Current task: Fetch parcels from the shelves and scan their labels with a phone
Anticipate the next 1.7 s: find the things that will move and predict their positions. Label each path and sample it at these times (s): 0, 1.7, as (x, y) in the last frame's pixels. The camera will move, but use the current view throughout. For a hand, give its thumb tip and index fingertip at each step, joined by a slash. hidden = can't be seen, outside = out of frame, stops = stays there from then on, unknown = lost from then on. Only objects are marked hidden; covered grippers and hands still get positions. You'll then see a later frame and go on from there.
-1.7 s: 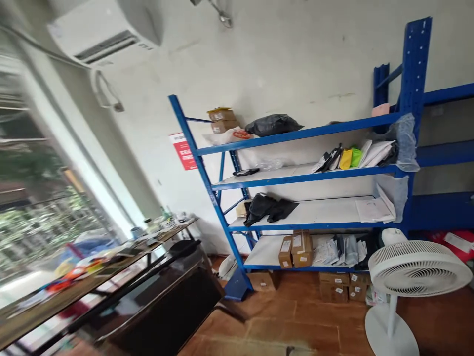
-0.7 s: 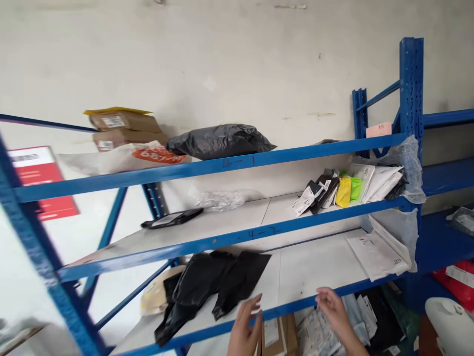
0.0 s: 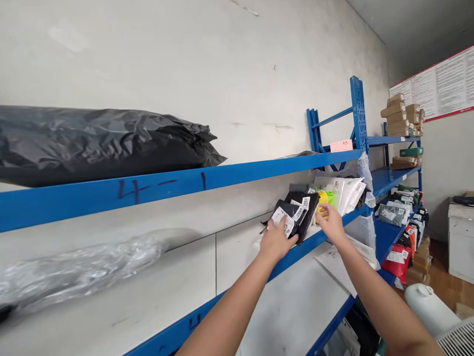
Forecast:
black plastic mailer with white labels: (284, 220) outside
left hand: (293, 236)/(283, 217) outside

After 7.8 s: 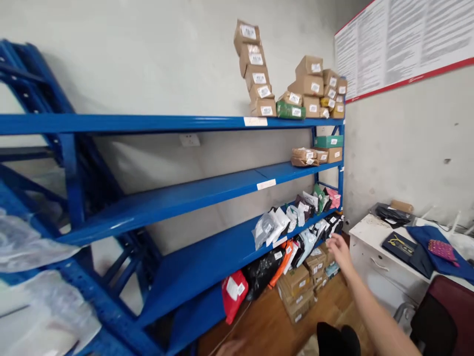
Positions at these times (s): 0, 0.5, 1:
right hand: (329, 241)/(331, 236) (335, 191)/(335, 189) (312, 150)/(314, 139)

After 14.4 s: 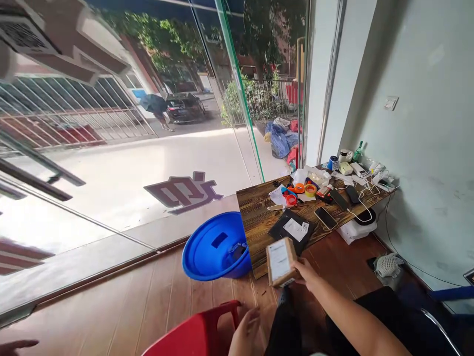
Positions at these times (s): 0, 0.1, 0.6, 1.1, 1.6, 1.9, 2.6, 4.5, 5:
small flat cardboard box with white label: (281, 261) (270, 251) (268, 242) stops
smartphone: (325, 218) (325, 218) (322, 213) (321, 206) (320, 194) (319, 195) (305, 207) (299, 211) (299, 212)
left hand: (259, 321)/(260, 313) (259, 294)/(260, 290) (258, 254)/(257, 263) (308, 218)/(305, 221) (322, 203)/(314, 208) (314, 205)/(310, 207) (299, 216)/(299, 218) (296, 222)/(292, 220) (296, 224)/(294, 223)
right hand: (289, 264)/(291, 263) (280, 250)/(283, 251) (322, 223)/(331, 215) (322, 217)/(324, 210) (323, 209)/(319, 203) (320, 204)/(313, 207) (303, 220)/(300, 214) unknown

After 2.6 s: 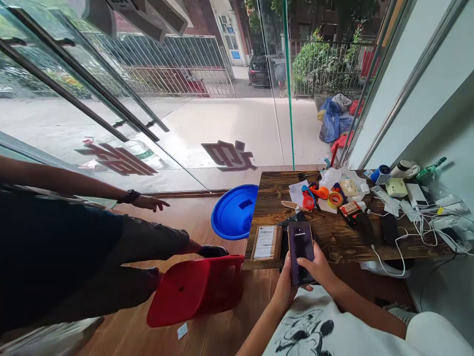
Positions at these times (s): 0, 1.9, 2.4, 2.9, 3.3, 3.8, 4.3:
smartphone: (301, 253) (285, 263) (288, 261) (294, 262) (297, 252) (296, 249) (267, 252)
left hand: (292, 256)/(300, 245) (281, 267)/(287, 248) (284, 264)/(290, 249) (287, 261)/(297, 258) (291, 255)/(300, 251) (291, 252)/(299, 249) (261, 258)/(272, 252)

